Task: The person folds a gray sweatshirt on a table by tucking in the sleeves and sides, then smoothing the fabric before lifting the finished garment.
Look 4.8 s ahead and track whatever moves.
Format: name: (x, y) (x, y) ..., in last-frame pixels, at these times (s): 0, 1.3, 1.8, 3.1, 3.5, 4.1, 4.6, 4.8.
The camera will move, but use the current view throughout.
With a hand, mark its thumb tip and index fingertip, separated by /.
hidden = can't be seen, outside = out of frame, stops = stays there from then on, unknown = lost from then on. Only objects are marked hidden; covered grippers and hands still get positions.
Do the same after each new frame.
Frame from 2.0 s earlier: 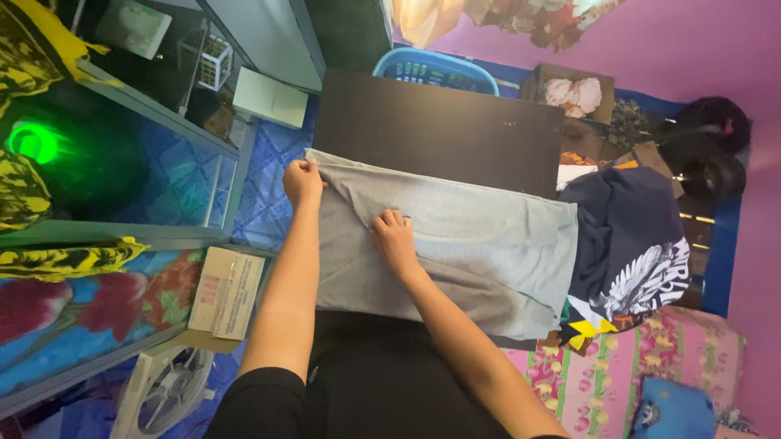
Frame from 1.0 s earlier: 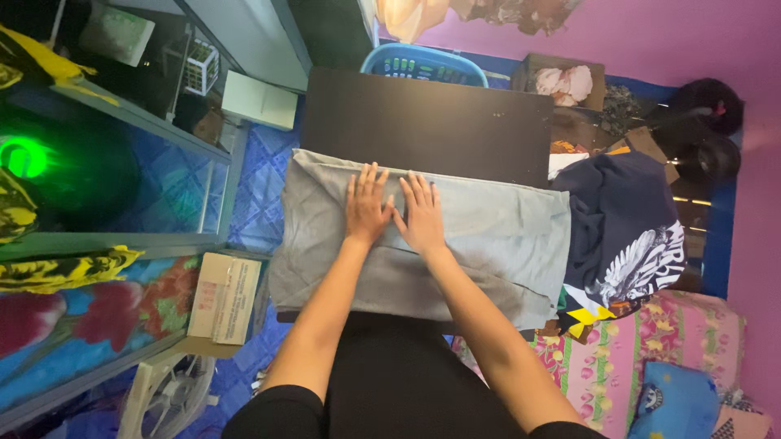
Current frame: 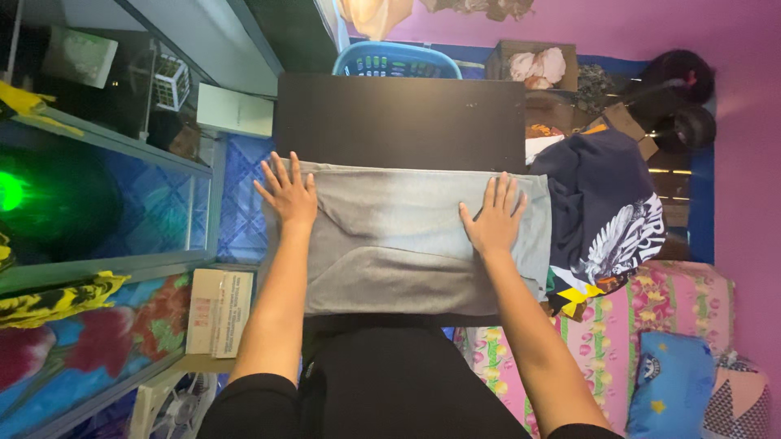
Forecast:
left hand: (312, 176)/(291, 152) (404, 288)/(401, 257) (382, 289)/(379, 257) (397, 297)/(401, 266) (395, 295)/(400, 264) (413, 265)/(415, 250) (456, 215)/(456, 200) (465, 200)/(464, 186)
right hand: (463, 206)/(496, 179) (407, 301)/(421, 267) (429, 296)/(452, 267) (419, 303)/(438, 276) (473, 301)/(499, 283) (504, 297)/(527, 299) (494, 293)/(514, 297) (494, 294)/(507, 300)

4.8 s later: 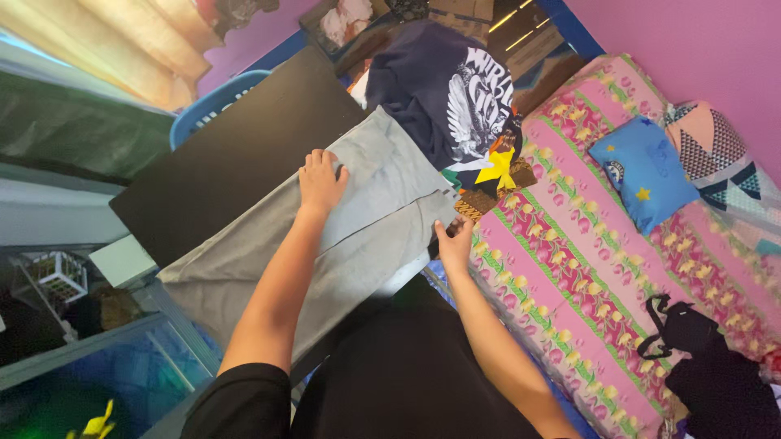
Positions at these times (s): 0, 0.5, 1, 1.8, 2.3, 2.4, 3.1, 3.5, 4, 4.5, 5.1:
gray sweatshirt: (327, 238) (336, 234) (333, 232) (386, 198) (364, 218) (360, 218) (351, 224) (348, 230) (352, 232) (356, 229) (345, 237)
left hand: (346, 168)/(335, 158) (362, 150)/(341, 130) (361, 139)/(353, 125) (380, 112)/(382, 87) (342, 131)/(349, 119) (329, 142)/(340, 129) (300, 191)/(298, 185) (280, 202)/(280, 196) (284, 219)/(278, 213) (294, 211)/(286, 216) (267, 212)/(256, 206)
right hand: (437, 220)/(455, 215) (434, 222)/(435, 220) (439, 222)/(443, 215) (494, 191)/(505, 178) (443, 239)/(451, 205) (428, 250)/(430, 221) (376, 303)/(360, 280) (367, 318)/(348, 297) (351, 315)/(345, 302) (350, 318)/(352, 311) (352, 345)/(349, 340)

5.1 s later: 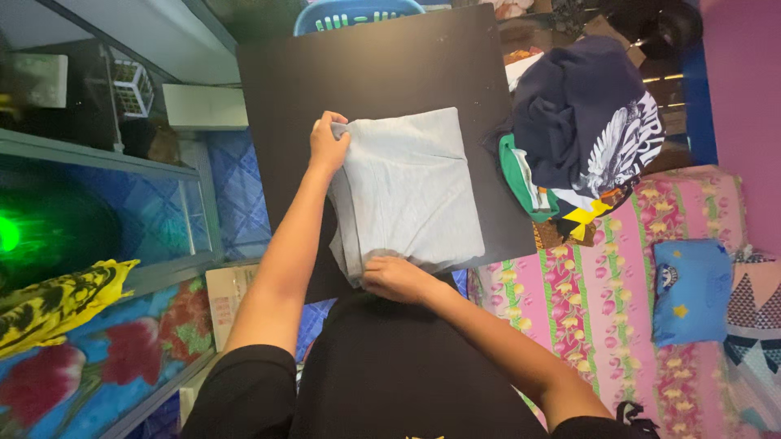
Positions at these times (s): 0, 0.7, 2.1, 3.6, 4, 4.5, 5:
left hand: (347, 132)/(340, 121) (415, 119)/(408, 105) (446, 96)/(435, 97) (355, 125)/(347, 135) (342, 152)/(334, 162) (329, 171)/(325, 182) (326, 189)/(323, 200)
right hand: (368, 291)/(367, 285) (474, 236)/(479, 231) (485, 244)/(486, 244) (502, 172)/(494, 182) (478, 183)/(484, 197) (485, 166)/(485, 180) (492, 186)/(493, 201)

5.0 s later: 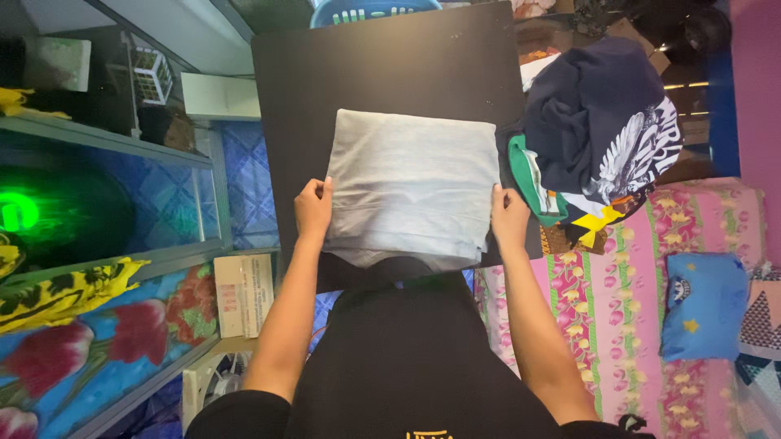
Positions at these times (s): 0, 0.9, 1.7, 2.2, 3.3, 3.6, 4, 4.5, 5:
left hand: (329, 178)/(326, 189) (344, 224)/(334, 210) (336, 250)/(331, 242) (406, 219)/(406, 189) (387, 194)/(387, 161) (405, 191)/(406, 161) (361, 178)/(337, 151) (426, 167)/(416, 133) (390, 158)/(373, 128)
right hand: (495, 186)/(495, 200) (451, 237)/(464, 227) (467, 260)/(467, 252) (409, 219)/(413, 185) (433, 198)/(444, 162) (416, 196)/(422, 160) (454, 188)/(480, 157) (416, 167)/(424, 131) (435, 163)/(457, 132)

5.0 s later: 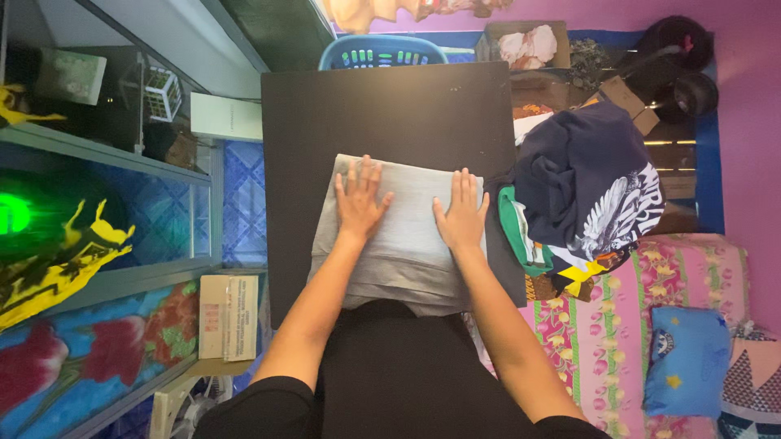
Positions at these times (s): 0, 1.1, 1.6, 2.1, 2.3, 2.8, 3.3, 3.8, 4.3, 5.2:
gray sweatshirt: (403, 234) (394, 199) (386, 108) (392, 154) (393, 150) (395, 152) (396, 161) (397, 201) (388, 215) (388, 215)
left hand: (391, 193)/(377, 163) (337, 149)/(328, 129) (328, 171)/(317, 150) (325, 198)/(313, 189) (335, 190)/(322, 184) (333, 189)/(326, 191) (327, 192)/(323, 200) (327, 239)/(322, 245) (366, 246)/(360, 222) (350, 254)/(335, 225)
right hand: (436, 202)/(459, 172) (460, 151)/(466, 141) (477, 168)/(480, 151) (459, 196)/(470, 190) (460, 185)/(467, 181) (470, 184)/(474, 185) (464, 192)/(463, 195) (465, 237)/(464, 241) (416, 250)/(425, 222) (431, 252)/(447, 223)

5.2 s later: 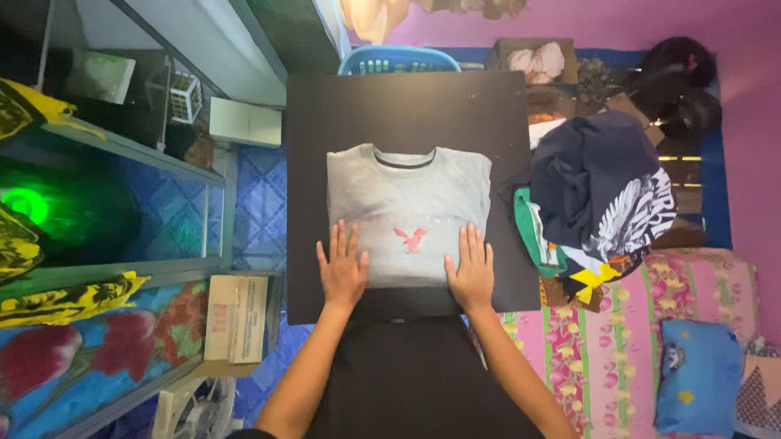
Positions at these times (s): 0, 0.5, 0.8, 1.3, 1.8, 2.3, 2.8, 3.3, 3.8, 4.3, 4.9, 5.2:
left hand: (368, 255)/(354, 226) (375, 239)/(369, 206) (410, 221)/(405, 193) (366, 216)/(347, 188) (397, 206)/(385, 175) (390, 190)/(375, 161) (368, 174)/(349, 153) (386, 179)/(369, 154) (350, 174)/(336, 153) (415, 221)/(403, 192) (357, 220)/(340, 191) (349, 228)/(340, 198)
right hand: (447, 257)/(465, 229) (443, 245)/(462, 208) (410, 229)/(415, 194) (450, 223)/(476, 195) (418, 213)/(429, 175) (420, 198)/(436, 165) (443, 183)/(465, 160) (442, 188)/(441, 160) (465, 177)/(479, 156) (411, 219)/(410, 190) (459, 224)/(474, 197) (466, 238)/(475, 205)

